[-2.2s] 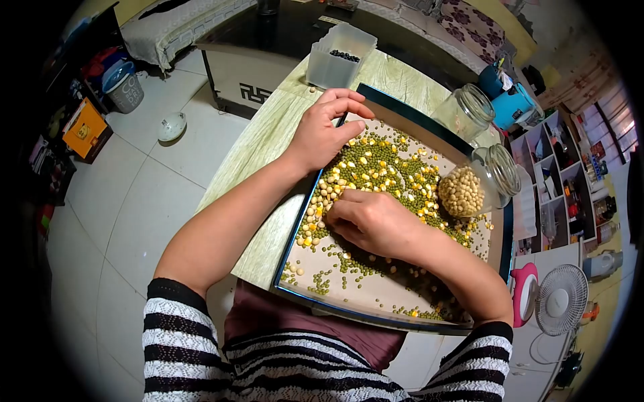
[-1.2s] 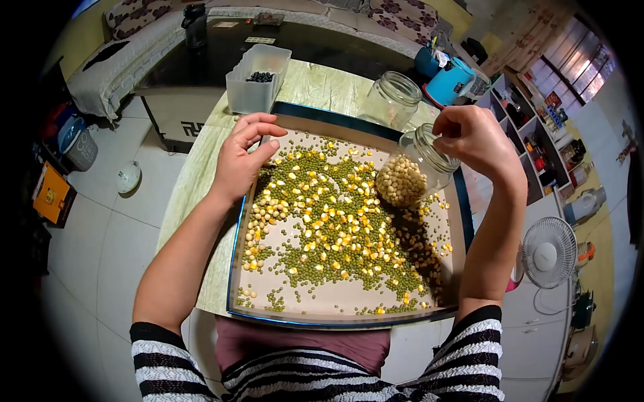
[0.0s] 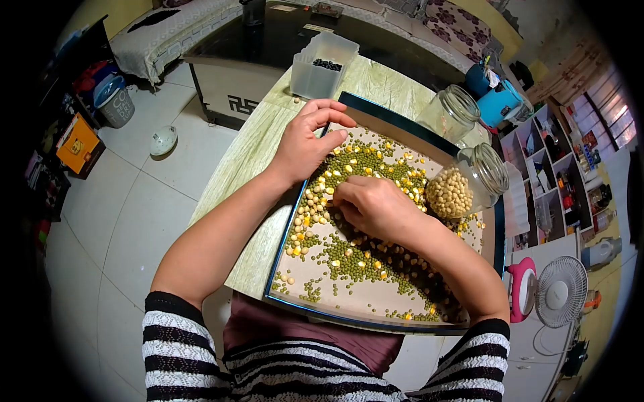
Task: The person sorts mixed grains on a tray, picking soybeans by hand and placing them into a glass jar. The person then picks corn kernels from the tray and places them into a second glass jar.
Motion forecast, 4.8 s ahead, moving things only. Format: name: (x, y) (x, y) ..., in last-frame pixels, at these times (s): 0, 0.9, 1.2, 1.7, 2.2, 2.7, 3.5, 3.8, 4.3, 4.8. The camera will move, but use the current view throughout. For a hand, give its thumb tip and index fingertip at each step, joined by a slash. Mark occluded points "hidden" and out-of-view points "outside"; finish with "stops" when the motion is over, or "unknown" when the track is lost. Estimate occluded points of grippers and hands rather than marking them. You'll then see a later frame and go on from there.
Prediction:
right hand: (345, 209)/(341, 202) (459, 145)/(455, 132) (351, 212)/(345, 200) (343, 222)/(342, 212) (334, 223)/(329, 219) (506, 154)/(504, 147) (322, 220)/(315, 208) (338, 217)/(333, 212) (337, 216)/(334, 208) (489, 140)/(493, 136)

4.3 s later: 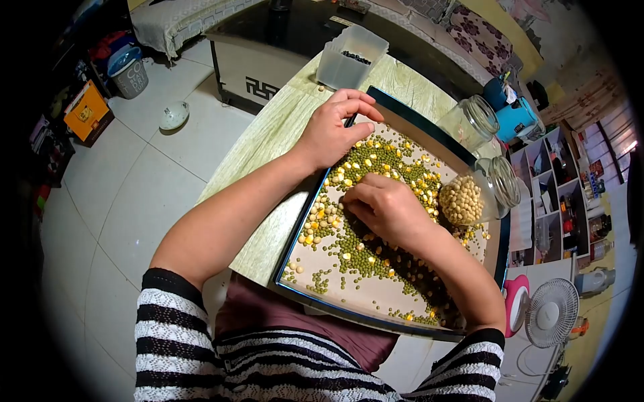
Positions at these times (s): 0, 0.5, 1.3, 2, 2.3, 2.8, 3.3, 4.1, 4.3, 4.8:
pinch of soybeans: hidden hidden hidden (346, 213) (336, 221) (342, 227) (343, 233) (447, 208) (472, 200) (524, 183)
right hand: (353, 209)/(351, 201) (511, 153)/(515, 150) (337, 219)/(328, 209) (357, 215)/(349, 206) (348, 226)/(343, 218) (354, 232)/(345, 227) (360, 241)/(355, 235) (366, 245)/(364, 237) (374, 245)/(375, 236) (524, 186)/(525, 180)

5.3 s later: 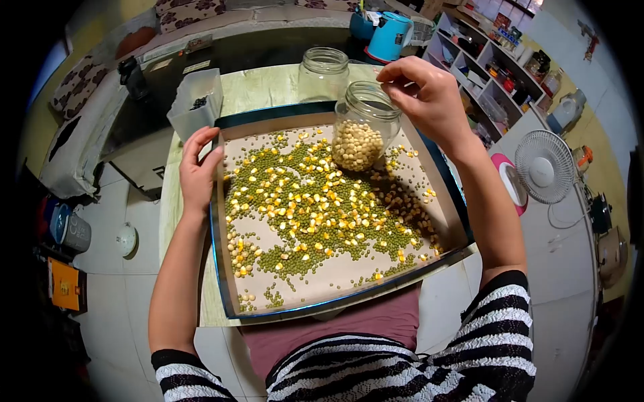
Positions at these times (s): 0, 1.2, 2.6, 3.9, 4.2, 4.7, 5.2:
right hand: (386, 86)/(384, 78) (267, 245)/(259, 239) (319, 131)/(309, 125) (254, 224)/(247, 220) (251, 246)/(245, 241) (313, 140)/(300, 132) (329, 110)/(318, 100)

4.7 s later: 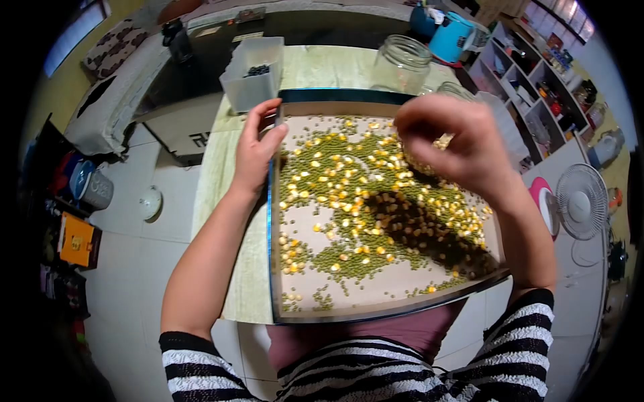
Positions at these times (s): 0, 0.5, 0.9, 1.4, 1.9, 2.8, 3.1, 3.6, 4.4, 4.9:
right hand: (412, 137)/(402, 126) (435, 108)/(427, 95) (296, 211)/(287, 200) (310, 207)/(312, 200) (303, 255)/(304, 248) (469, 92)/(464, 82) (336, 231)/(331, 223) (314, 249)/(311, 242) (293, 233)/(295, 225) (423, 123)/(422, 116)

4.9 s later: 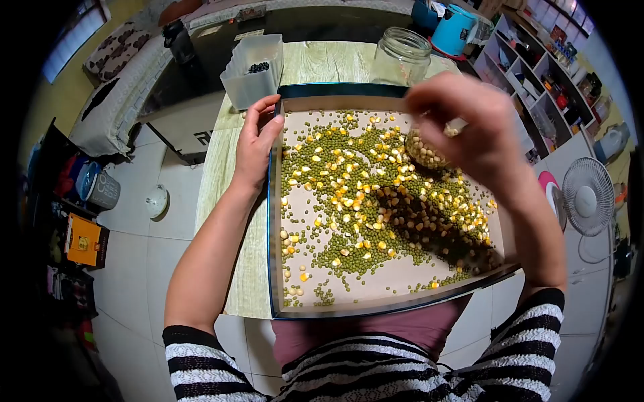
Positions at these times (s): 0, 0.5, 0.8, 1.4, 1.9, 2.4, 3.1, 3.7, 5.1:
pinch of soybeans: hidden hidden hidden (284, 238) (296, 232) (335, 181) (465, 80) hidden hidden
right hand: (420, 114)/(419, 107) (478, 89)/(478, 80) (390, 177)/(376, 166) (288, 243)/(288, 229) (311, 235)/(310, 228) (351, 179)/(341, 173) (471, 84)/(469, 77) (313, 274)/(308, 266) (303, 273)/(299, 265)

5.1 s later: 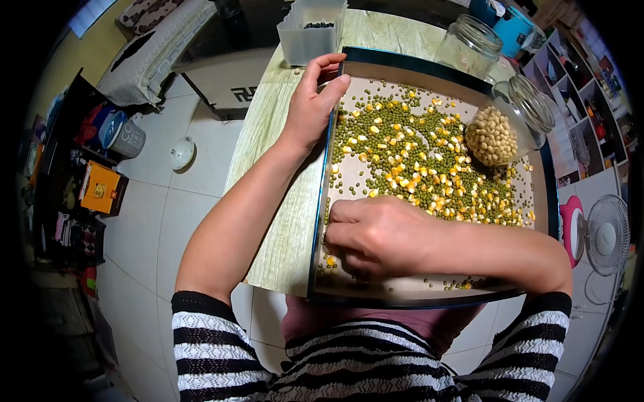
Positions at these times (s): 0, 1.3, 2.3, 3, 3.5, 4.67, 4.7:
right hand: (348, 252)/(345, 243) (549, 90)/(542, 80) (363, 258)/(358, 252) (553, 100)/(552, 76) (547, 99)/(542, 87) (383, 249)/(377, 239) (389, 248)/(380, 238)

